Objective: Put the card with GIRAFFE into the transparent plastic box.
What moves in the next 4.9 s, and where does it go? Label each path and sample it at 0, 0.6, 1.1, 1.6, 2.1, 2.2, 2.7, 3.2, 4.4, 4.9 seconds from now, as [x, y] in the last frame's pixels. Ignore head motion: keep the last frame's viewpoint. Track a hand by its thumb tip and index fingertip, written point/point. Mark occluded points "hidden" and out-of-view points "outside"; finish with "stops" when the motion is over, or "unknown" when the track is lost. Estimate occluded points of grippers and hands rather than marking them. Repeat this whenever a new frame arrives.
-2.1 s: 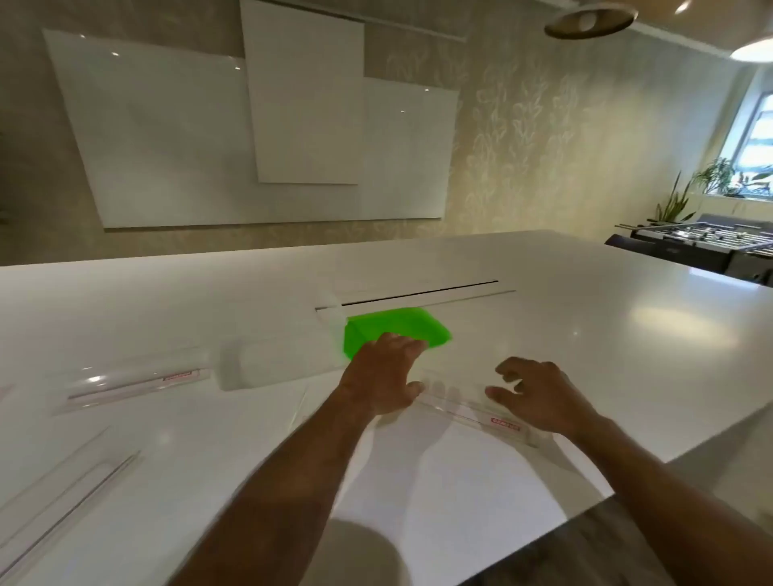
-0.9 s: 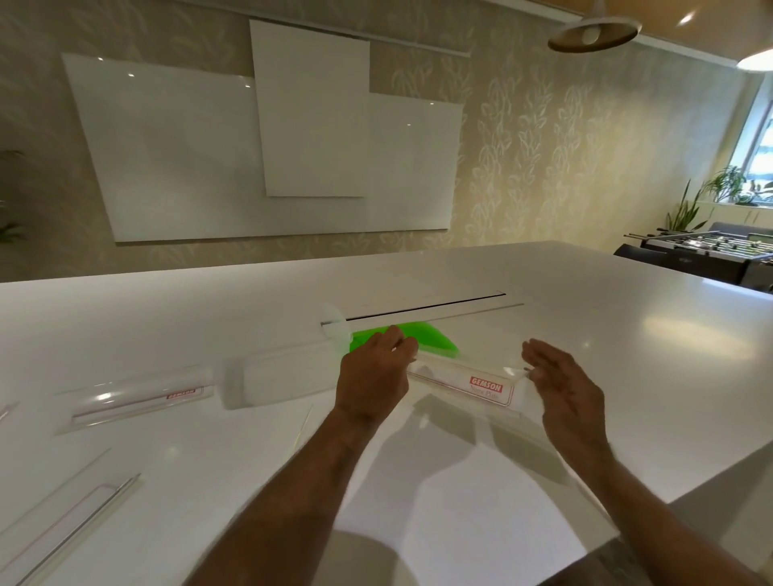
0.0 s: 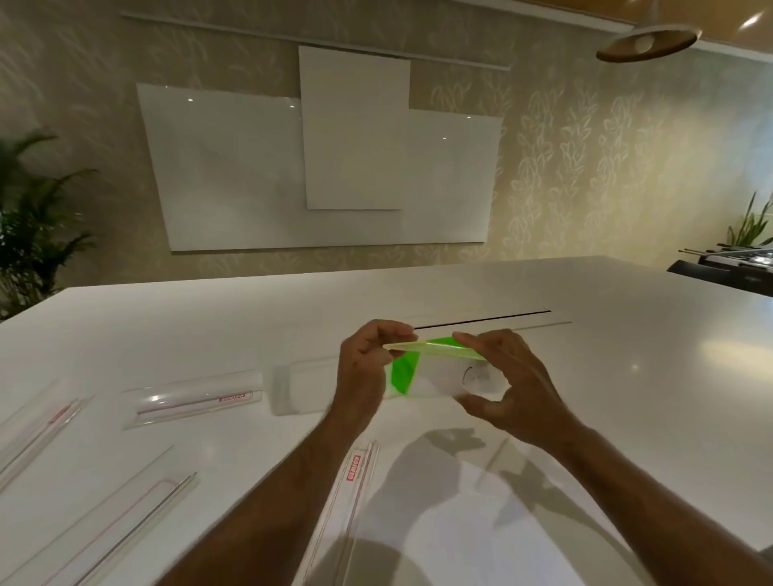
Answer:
GIRAFFE card in clear acrylic holder: [441, 367] [398, 362] [353, 342] [322, 333] [325, 359] [326, 366] [328, 381] [330, 387] hidden hidden
left hand: [387, 353]/[410, 335] [374, 363]/[362, 340] [318, 343]/[310, 321] [288, 342]/[288, 324] [292, 367]/[292, 357] [292, 370]/[294, 364] [286, 384]/[290, 378] [311, 331]/[303, 315] [304, 389]/[264, 336] [339, 484]/[319, 470]
right hand: [457, 394]/[458, 334] [418, 389]/[413, 331] [388, 364]/[384, 312] [364, 334]/[347, 317] [366, 355]/[357, 356] [366, 356]/[355, 359] [368, 379]/[356, 369] [332, 317]/[337, 296] [348, 397]/[350, 341] [352, 453]/[340, 447]

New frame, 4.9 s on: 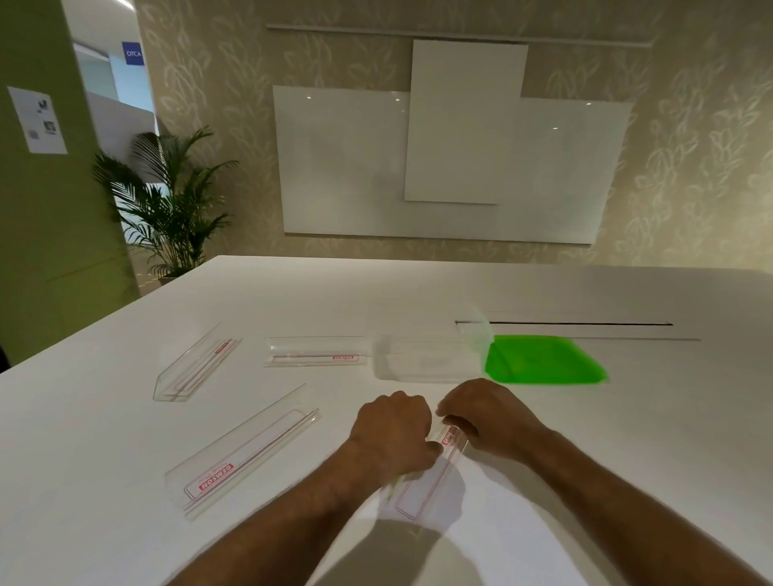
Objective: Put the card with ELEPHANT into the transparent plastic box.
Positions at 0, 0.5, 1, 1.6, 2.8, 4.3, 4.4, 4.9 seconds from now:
ELEPHANT card in clear acrylic holder: [432, 474] [432, 410] [439, 386] [426, 364] [422, 314] [431, 355] stops
left hand: [439, 441]/[420, 427] [395, 419]/[400, 418] [405, 365]/[400, 369] [373, 358]/[390, 337] [395, 311]/[392, 301] [403, 334]/[402, 326] [412, 319]/[406, 310] [404, 322]/[373, 277]
right hand: [450, 419]/[440, 413] [453, 394]/[454, 370] [442, 427]/[462, 339] [449, 396]/[448, 336] [455, 315]/[439, 298] [444, 327]/[439, 320] [437, 308]/[438, 298] [419, 313]/[448, 271]

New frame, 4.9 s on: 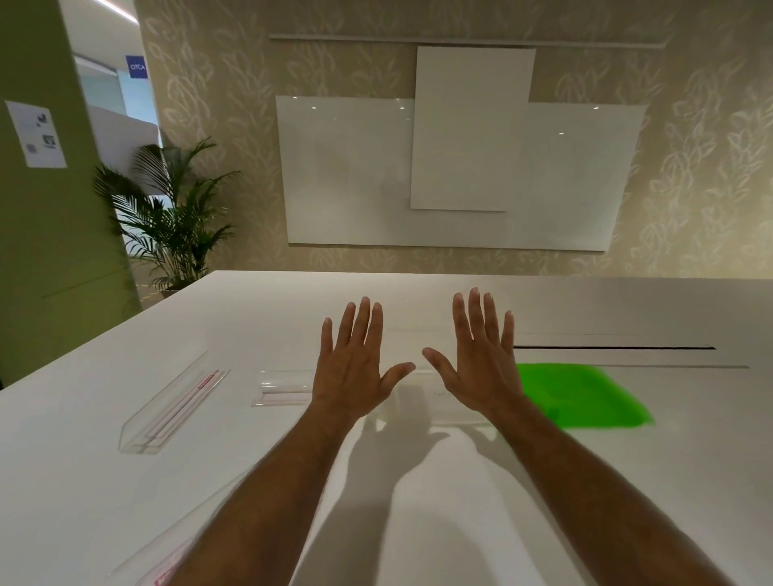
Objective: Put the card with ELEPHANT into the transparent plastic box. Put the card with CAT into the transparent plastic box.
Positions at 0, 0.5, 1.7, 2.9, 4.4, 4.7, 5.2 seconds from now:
CAT card in clear acrylic holder: [167, 551] hidden [245, 499] [250, 451] [406, 343] [429, 338] [432, 361]
left hand: [410, 362]/[373, 306] [353, 388]/[310, 326] [222, 493]/[215, 475] [249, 431]/[242, 431] [374, 348]/[363, 325] [396, 344]/[394, 326] [397, 363]/[397, 344]
right hand: [428, 349]/[461, 298] [393, 379]/[424, 321] [293, 460]/[292, 461] [277, 471]/[279, 388] [440, 360]/[440, 314] [468, 345]/[457, 326] [465, 364]/[456, 352]

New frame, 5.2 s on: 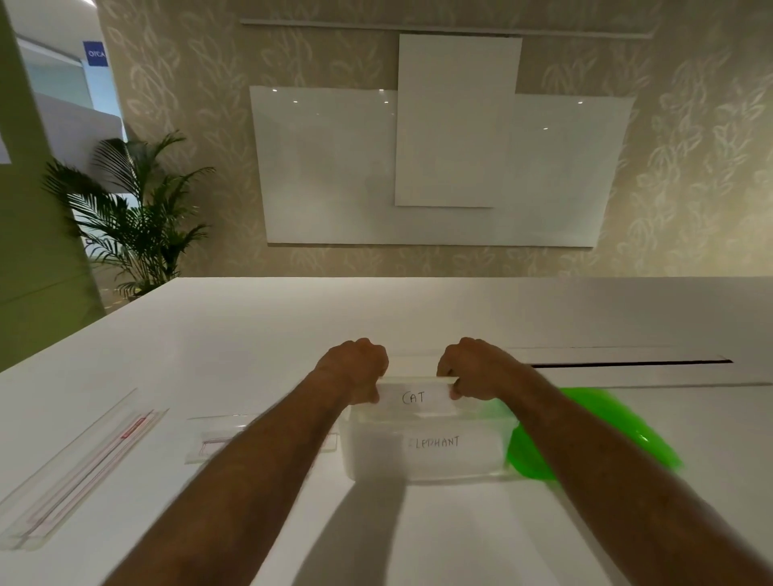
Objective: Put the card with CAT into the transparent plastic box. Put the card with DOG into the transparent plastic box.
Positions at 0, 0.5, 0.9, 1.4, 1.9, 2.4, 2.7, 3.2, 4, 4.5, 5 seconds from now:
CAT card in clear acrylic holder: [415, 396] [414, 412] stops
DOG card in clear acrylic holder: [222, 440] [222, 440] [222, 440] [222, 440] [222, 440] [222, 440] [222, 440] [207, 454] [159, 477] [147, 499] [187, 521]
left hand: [373, 398]/[373, 373] [370, 417]/[373, 390] [386, 392]/[390, 368] [347, 364]/[314, 307] [242, 411]/[201, 341] [196, 424]/[169, 359] [207, 430]/[210, 383] [220, 426]/[229, 408] [182, 450]/[193, 455] [209, 444]/[208, 445] [236, 458]/[238, 435]
right hand: [456, 397]/[445, 381] [453, 409]/[439, 389] [433, 380]/[429, 359] [397, 346]/[438, 290] [328, 383]/[374, 314] [269, 407]/[296, 339] [288, 419]/[291, 397] [302, 419]/[292, 424] [251, 438]/[259, 440] [280, 462]/[270, 377] [317, 474]/[297, 397]

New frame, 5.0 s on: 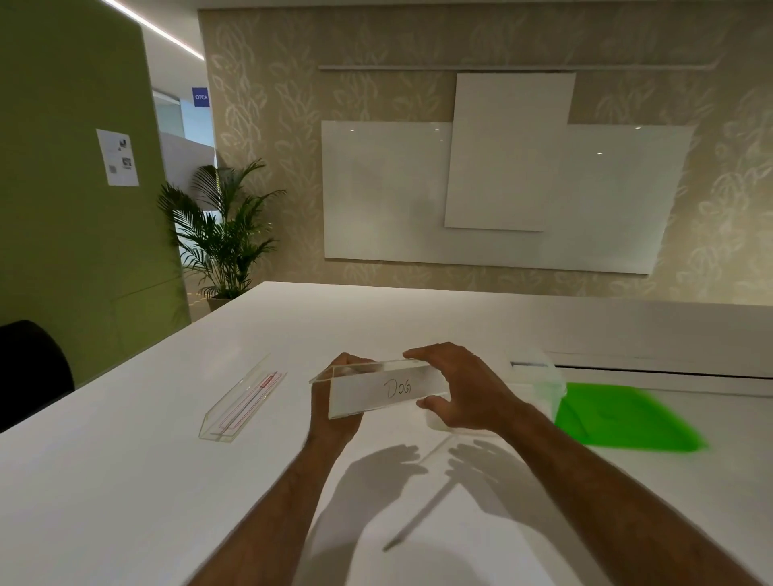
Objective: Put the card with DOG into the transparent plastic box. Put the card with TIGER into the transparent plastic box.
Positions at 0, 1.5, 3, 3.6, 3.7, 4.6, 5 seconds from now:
DOG card in clear acrylic holder: [384, 385] [485, 356] [479, 385] stops
left hand: [380, 379]/[383, 364] [449, 355]/[451, 343] [472, 331]/[456, 301] [421, 353]/[387, 307] [404, 356]/[369, 310] [237, 391]/[198, 345] [222, 399]/[205, 389]
right hand: [421, 404]/[410, 351] [526, 354]/[504, 341] [496, 323]/[513, 293] [458, 347]/[493, 301] [442, 350]/[475, 303] [284, 382]/[298, 332] [257, 390]/[252, 356]

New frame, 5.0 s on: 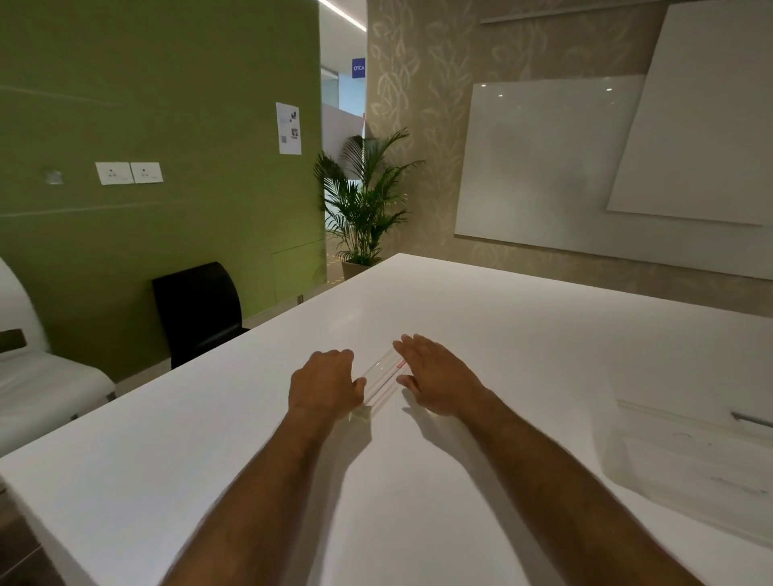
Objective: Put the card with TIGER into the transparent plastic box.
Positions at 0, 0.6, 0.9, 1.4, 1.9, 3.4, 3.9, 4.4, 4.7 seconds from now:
TIGER card in clear acrylic holder: [379, 381] [377, 382] [385, 393] [411, 385] [458, 382] [502, 383] [564, 365] [589, 372] [612, 380]
left hand: [365, 376]/[349, 362] [364, 381]/[353, 382] [369, 379]/[360, 382] [363, 388]/[377, 393] [391, 371]/[402, 384] [549, 411]/[510, 355] [503, 364]/[470, 353] [521, 371]/[500, 359] [528, 379]/[529, 369]
right hand: [399, 375]/[396, 337] [393, 376]/[384, 359] [409, 371]/[403, 366] [444, 388]/[443, 389] [475, 415]/[477, 367] [552, 439]/[536, 362] [623, 424]/[613, 352] [664, 426]/[649, 355] [682, 432]/[663, 356]

